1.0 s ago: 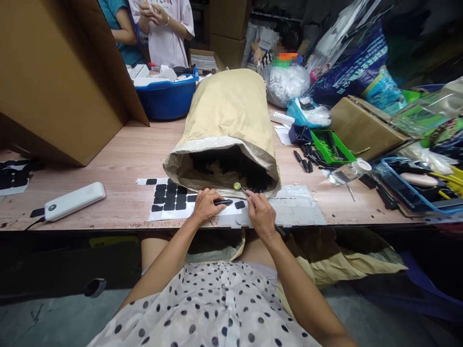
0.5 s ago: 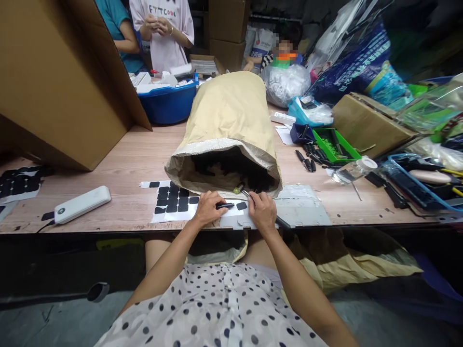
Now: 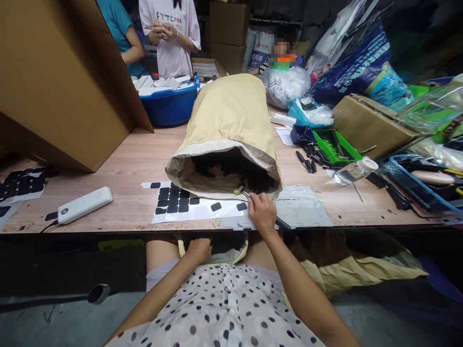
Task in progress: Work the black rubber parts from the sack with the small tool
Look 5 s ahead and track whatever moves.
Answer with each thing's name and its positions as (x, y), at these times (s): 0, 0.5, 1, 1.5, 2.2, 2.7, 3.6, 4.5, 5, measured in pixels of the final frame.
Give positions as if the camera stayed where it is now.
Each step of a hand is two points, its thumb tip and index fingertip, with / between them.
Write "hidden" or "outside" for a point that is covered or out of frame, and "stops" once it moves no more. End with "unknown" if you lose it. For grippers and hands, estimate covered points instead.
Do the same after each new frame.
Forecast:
small hammer with yellow-green head: (255, 202) (255, 203) (254, 203) (255, 203) (246, 215) (243, 211) (252, 203) stops
black rubber part: hidden (209, 177) (214, 180) (224, 202) (223, 202) (223, 202) (227, 200) hidden hidden
left hand: (210, 247)/(213, 247) (210, 186)/(214, 185) (211, 185)/(213, 182) (222, 204)/(225, 200) (224, 204)/(226, 201) (224, 205)/(226, 202) (223, 201)/(224, 203) (205, 245)/(209, 244) (215, 180)/(213, 184)
right hand: (250, 199)/(248, 195) (250, 199)/(248, 195) (249, 199)/(247, 195) (249, 197)/(247, 195) (244, 212)/(237, 204) (240, 208)/(234, 200) (246, 198)/(244, 194) stops

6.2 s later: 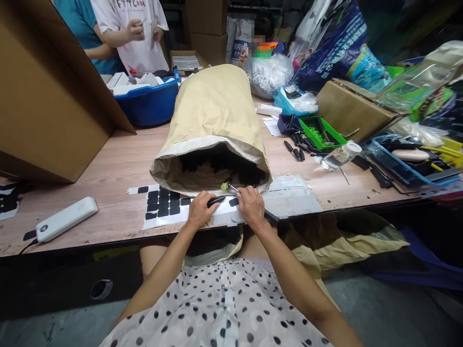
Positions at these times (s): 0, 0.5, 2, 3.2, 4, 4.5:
small hammer with yellow-green head: (245, 198) (240, 207) (247, 197) stops
black rubber part: (216, 200) (216, 199) (227, 240) hidden hidden hidden
left hand: (217, 202)/(218, 198) (217, 201)/(219, 197) (225, 240)/(229, 238) (217, 167)/(217, 166) (214, 203)/(216, 199) (217, 202)/(218, 198)
right hand: (238, 192)/(236, 191) (237, 206)/(230, 196) (240, 192)/(237, 188) stops

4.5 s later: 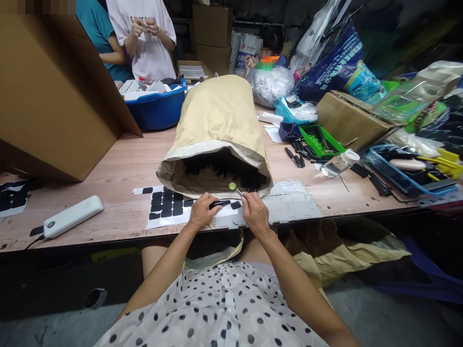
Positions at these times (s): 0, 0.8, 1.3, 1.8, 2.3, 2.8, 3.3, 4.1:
small hammer with yellow-green head: (247, 200) (236, 217) (246, 198) (245, 198) (245, 199) (245, 199) (244, 200) (243, 203)
black rubber part: (219, 203) (218, 203) (219, 204) (219, 200) (230, 244) hidden hidden hidden
left hand: (219, 205)/(219, 202) (219, 205)/(220, 202) (219, 206)/(220, 202) (214, 201)/(216, 205) (225, 244)/(226, 242) (231, 227)/(225, 233) (222, 174)/(220, 171) (218, 204)/(217, 202)
right hand: (242, 198)/(237, 195) (231, 212)/(225, 206) (239, 193)/(236, 191) (237, 194)/(236, 192) (237, 194)/(236, 193) (236, 194)/(235, 193) (235, 194)/(234, 193) (239, 199)/(233, 193)

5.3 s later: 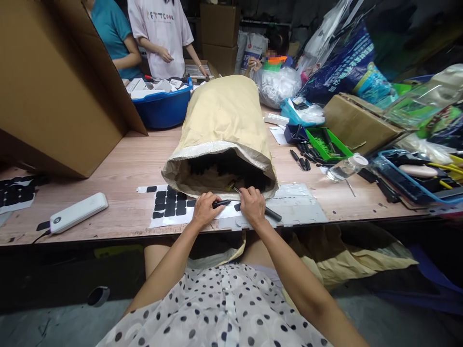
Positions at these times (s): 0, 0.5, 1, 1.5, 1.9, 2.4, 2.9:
small hammer with yellow-green head: (250, 200) (250, 198) (250, 199) (248, 198) (247, 200) (248, 197) (244, 213)
black rubber part: (221, 202) (222, 248) hidden hidden hidden hidden hidden
black rubber part: hidden hidden hidden hidden (217, 190) (218, 201) (219, 201)
left hand: (222, 205)/(221, 203) (222, 249)/(223, 247) (227, 238)/(227, 240) (225, 175)/(224, 172) (217, 193)/(217, 190) (219, 203)/(221, 200) (220, 203)/(222, 200)
right hand: (241, 193)/(239, 189) (240, 194)/(238, 191) (239, 193)/(237, 190) (238, 194)/(236, 190) (238, 193)/(236, 191) (242, 194)/(237, 189) (240, 207)/(233, 203)

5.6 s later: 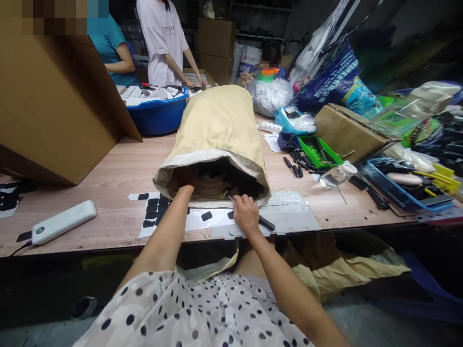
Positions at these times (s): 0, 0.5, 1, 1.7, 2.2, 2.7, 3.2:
small hammer with yellow-green head: (245, 207) (245, 207) (244, 207) (240, 219) (234, 222) (246, 211) (245, 210)
black rubber part: hidden hidden (216, 207) (217, 209) (216, 209) (219, 211) (219, 258)
left hand: (198, 168)/(197, 167) (200, 180)/(199, 175) (214, 210)/(216, 206) (215, 212)/(218, 210) (217, 213)/(217, 211) (218, 214)/(217, 210) (215, 259)/(217, 258)
right hand: (235, 201)/(232, 199) (234, 201)/(233, 198) (235, 200)/(232, 196) (236, 217)/(228, 208) (230, 216)/(222, 209) (238, 203)/(234, 199) (237, 204)/(234, 199)

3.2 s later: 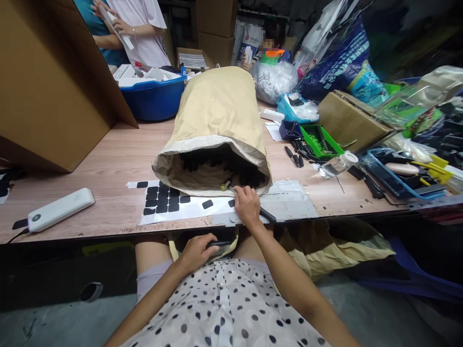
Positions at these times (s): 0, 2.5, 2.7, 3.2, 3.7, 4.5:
small hammer with yellow-green head: (245, 199) (243, 201) (244, 201) (243, 199) (246, 200) (239, 212)
right hand: (236, 193)/(233, 188) (235, 194)/(232, 190) (235, 195)/(232, 190) (235, 193)/(232, 189) (241, 198)/(234, 191) (235, 210)/(226, 200)

